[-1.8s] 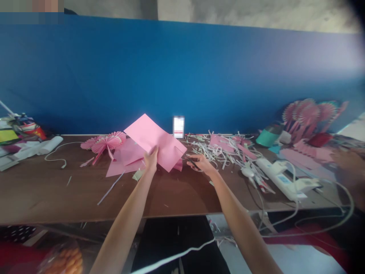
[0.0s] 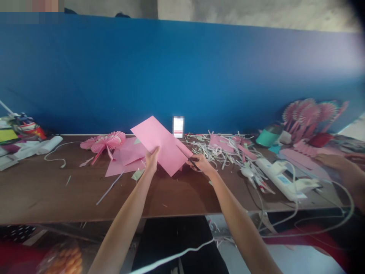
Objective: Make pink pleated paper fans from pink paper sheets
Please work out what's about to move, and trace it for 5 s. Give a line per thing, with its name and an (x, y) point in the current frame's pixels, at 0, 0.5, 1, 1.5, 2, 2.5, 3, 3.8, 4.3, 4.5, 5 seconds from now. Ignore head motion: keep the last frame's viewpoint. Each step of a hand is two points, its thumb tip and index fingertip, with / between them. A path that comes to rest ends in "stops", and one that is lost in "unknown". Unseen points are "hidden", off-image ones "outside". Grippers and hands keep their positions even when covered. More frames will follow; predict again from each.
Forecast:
pink paper sheet: (161, 145) (166, 146) (166, 147) (167, 147) (171, 149) (171, 149) (174, 152) (176, 155) (180, 157) stops
left hand: (160, 147)/(158, 145) (166, 148)/(163, 146) (166, 149)/(164, 146) (167, 150)/(165, 147) (171, 152)/(170, 148) (171, 152)/(170, 150) (174, 154)/(172, 151) (176, 157)/(173, 154) (181, 160)/(180, 157) stops
right hand: (187, 163)/(192, 165) (187, 162)/(187, 162) (187, 162)/(190, 163) (186, 162)/(190, 163) (187, 160)/(189, 160) (187, 161)/(191, 162) (187, 159)/(190, 160) (187, 159)/(191, 161) (190, 155)/(192, 157) stops

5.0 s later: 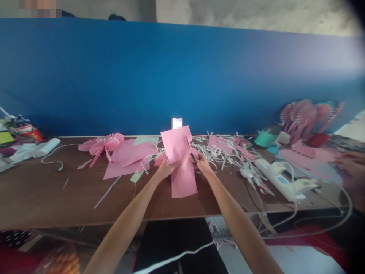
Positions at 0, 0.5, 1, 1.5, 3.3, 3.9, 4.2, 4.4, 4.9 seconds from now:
pink paper sheet: (180, 160) (180, 163) (181, 167) (180, 166) (166, 154) (166, 151) (165, 150) (164, 147) (164, 154)
black-handled scissors: (192, 156) (191, 155) (191, 156) (191, 156) (196, 154) (198, 151) (200, 152) (200, 153) (203, 154)
pink paper offcut strip: hidden hidden hidden hidden (199, 154) hidden hidden hidden (195, 146)
left hand: (181, 163)/(181, 157) (173, 155)/(173, 155) (174, 157)/(172, 159) (177, 161)/(169, 166) (166, 152)/(166, 154) (168, 151)/(166, 150) (168, 151)/(167, 151) (169, 153)/(168, 149) (167, 154)/(163, 150)
right hand: (189, 156)/(192, 159) (189, 158)/(195, 162) (188, 159)/(192, 161) (189, 157)/(190, 158) (204, 147)/(193, 150) (210, 146)/(194, 143) (212, 147)/(196, 145) (210, 147)/(197, 146) (216, 148)/(208, 148)

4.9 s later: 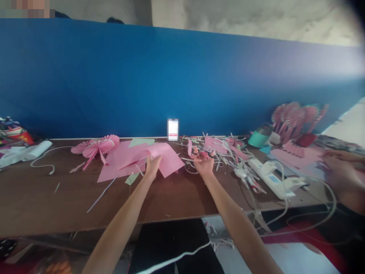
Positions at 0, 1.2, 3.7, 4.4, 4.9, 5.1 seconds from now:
pink paper sheet: (160, 156) (161, 149) (145, 143) (147, 141) stops
black-handled scissors: (198, 155) (198, 155) (186, 159) (185, 162) stops
pink paper offcut strip: (190, 148) (190, 149) (201, 159) stops
right hand: (210, 149)/(203, 150) (208, 148)/(201, 147) (183, 161)/(181, 156) (181, 165)/(179, 162) (181, 166)/(178, 162) (180, 166)/(178, 165)

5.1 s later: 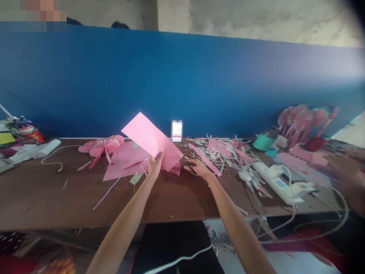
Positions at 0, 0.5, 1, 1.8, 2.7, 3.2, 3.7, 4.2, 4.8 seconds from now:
pink paper sheet: (153, 141) (154, 141) (151, 143) (162, 145) (165, 151) (166, 152) (167, 154) (174, 160) (173, 160)
left hand: (163, 153)/(162, 153) (164, 153)/(162, 152) (162, 152)/(161, 152) (170, 155)/(168, 156) (168, 155)/(167, 154) (171, 156)/(170, 155) (165, 153)/(165, 153) (172, 157)/(168, 164) (170, 156)/(170, 157)

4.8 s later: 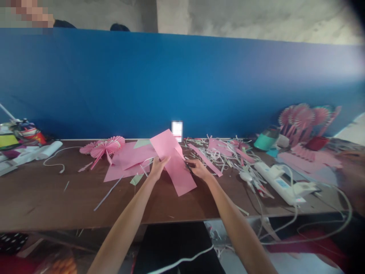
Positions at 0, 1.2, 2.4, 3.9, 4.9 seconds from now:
pink paper sheet: (173, 161) (178, 171) (183, 183) (126, 165) (126, 165)
black-handled scissors: (188, 164) (187, 164) (185, 163) (203, 155) (193, 162)
long pink paper strip: hidden hidden hidden (186, 151) (168, 152)
left hand: (170, 157)/(170, 158) (172, 158)/(171, 159) (172, 158)/(171, 161) (175, 157)/(178, 154) (169, 152)/(168, 156)
right hand: (184, 169)/(181, 164) (183, 167)/(181, 163) (182, 169)/(180, 164) (201, 154)/(207, 150) (195, 160)/(193, 158)

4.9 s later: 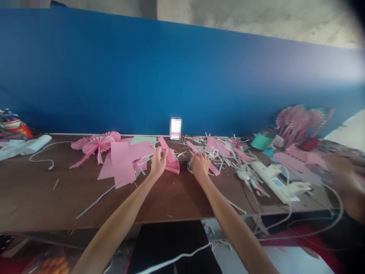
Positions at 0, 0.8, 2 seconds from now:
long pink paper strip: (167, 150) (183, 159) (183, 162)
left hand: (168, 150)/(167, 154) (181, 161)/(179, 162) (184, 163)/(185, 161)

